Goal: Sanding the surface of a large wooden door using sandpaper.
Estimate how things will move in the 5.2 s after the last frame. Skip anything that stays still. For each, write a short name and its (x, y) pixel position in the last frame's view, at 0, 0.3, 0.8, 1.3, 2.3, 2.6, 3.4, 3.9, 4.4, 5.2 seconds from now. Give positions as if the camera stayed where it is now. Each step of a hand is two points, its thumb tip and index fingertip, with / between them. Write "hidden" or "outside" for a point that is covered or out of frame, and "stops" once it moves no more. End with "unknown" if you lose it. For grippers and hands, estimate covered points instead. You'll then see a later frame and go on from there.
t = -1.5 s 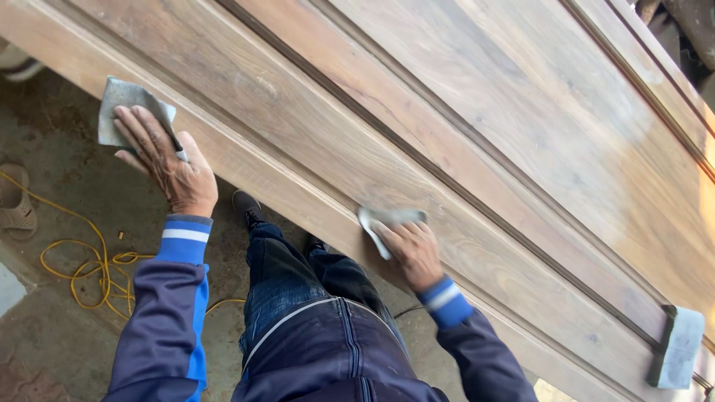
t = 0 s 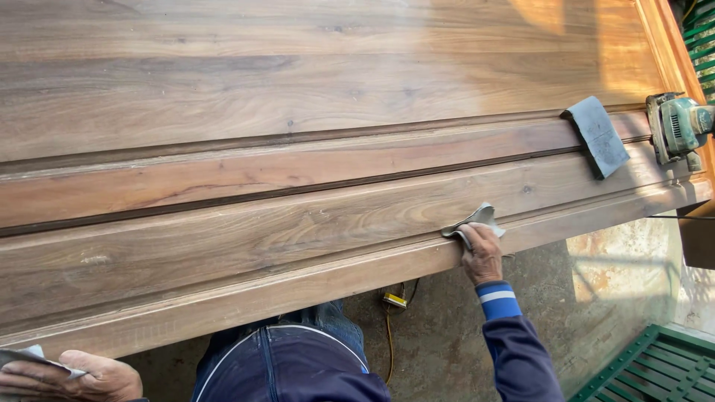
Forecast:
folded gray sandpaper with blue backing: (36, 362) (30, 355) (111, 311) (110, 304) (123, 303) (185, 291) (338, 274) (397, 257) stops
folded gray sandpaper piece: (474, 224) (426, 229) (441, 228) (371, 249) (471, 234) (313, 279) (553, 231) (539, 231) (523, 231) (558, 229)
left hand: (67, 358)/(10, 367) (67, 350)/(12, 357) (162, 318)/(119, 302) (162, 316)/(124, 300) (166, 325)/(141, 294) (216, 323)/(205, 284) (343, 302)/(360, 272) (401, 290)/(418, 258) (399, 286)/(420, 256) (399, 280)/(421, 253)
right hand: (457, 239)/(454, 228) (429, 246)/(417, 232) (443, 246)/(431, 230) (369, 265)/(359, 253) (464, 243)/(457, 235) (316, 299)/(304, 275) (541, 228)/(541, 217) (529, 232)/(529, 219) (511, 232)/(511, 220) (543, 223)/(547, 215)

